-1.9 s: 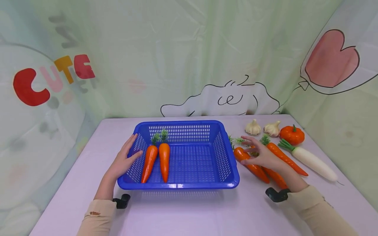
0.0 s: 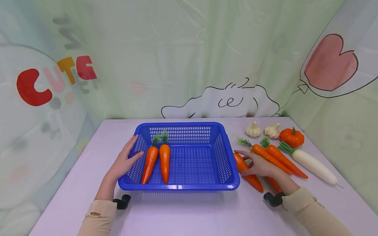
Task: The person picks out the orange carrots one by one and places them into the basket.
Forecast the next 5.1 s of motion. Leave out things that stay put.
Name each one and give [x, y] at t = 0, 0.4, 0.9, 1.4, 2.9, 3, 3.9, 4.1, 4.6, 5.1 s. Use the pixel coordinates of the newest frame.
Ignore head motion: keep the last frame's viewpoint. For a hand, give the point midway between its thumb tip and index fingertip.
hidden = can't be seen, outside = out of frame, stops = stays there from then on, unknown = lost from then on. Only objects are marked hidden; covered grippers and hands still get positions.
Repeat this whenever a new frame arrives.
orange carrot: [247, 172] [247, 168] [249, 159] [249, 153] [217, 143] [213, 143] [196, 144] [192, 144] [187, 148] [181, 150]
right hand: [246, 162] [249, 156] [255, 146] [256, 140] [224, 130] [220, 130] [202, 132] [198, 133] [192, 138] [187, 141]

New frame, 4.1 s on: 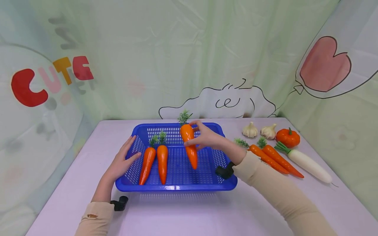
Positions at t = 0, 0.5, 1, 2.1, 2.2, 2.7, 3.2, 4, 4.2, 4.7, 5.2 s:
orange carrot: [190, 145] [184, 148] [179, 150] [172, 159] [172, 160] [171, 163] stops
right hand: [196, 134] [190, 138] [184, 141] [179, 150] [179, 151] [178, 154] [178, 151] [182, 148] [184, 147] [194, 145] [206, 148]

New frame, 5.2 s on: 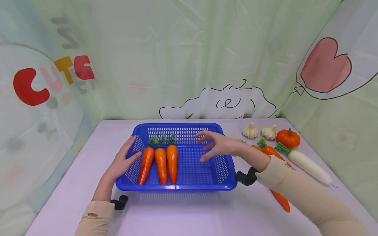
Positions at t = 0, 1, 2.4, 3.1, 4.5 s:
orange carrot: [279, 196] [279, 196] [279, 196] [279, 196] [272, 183]
right hand: [206, 148] [239, 146] [274, 159] [276, 171] [274, 173]

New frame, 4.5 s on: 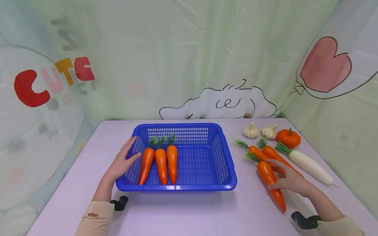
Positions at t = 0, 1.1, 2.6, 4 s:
orange carrot: [270, 184] [255, 162] [203, 142] [184, 152]
right hand: [274, 173] [262, 149] [210, 131] [190, 143]

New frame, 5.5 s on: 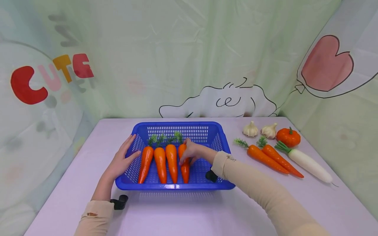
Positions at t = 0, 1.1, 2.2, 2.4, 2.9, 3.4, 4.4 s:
right hand: [190, 153] [197, 146] [228, 137] [234, 136] [246, 136] [255, 137] [267, 139]

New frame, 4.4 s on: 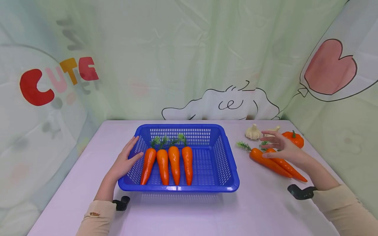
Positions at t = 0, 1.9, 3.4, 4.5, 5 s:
orange carrot: [269, 163] [266, 165] [259, 164] [250, 156] [239, 155]
right hand: [269, 142] [268, 156] [267, 157] [259, 146] [248, 145]

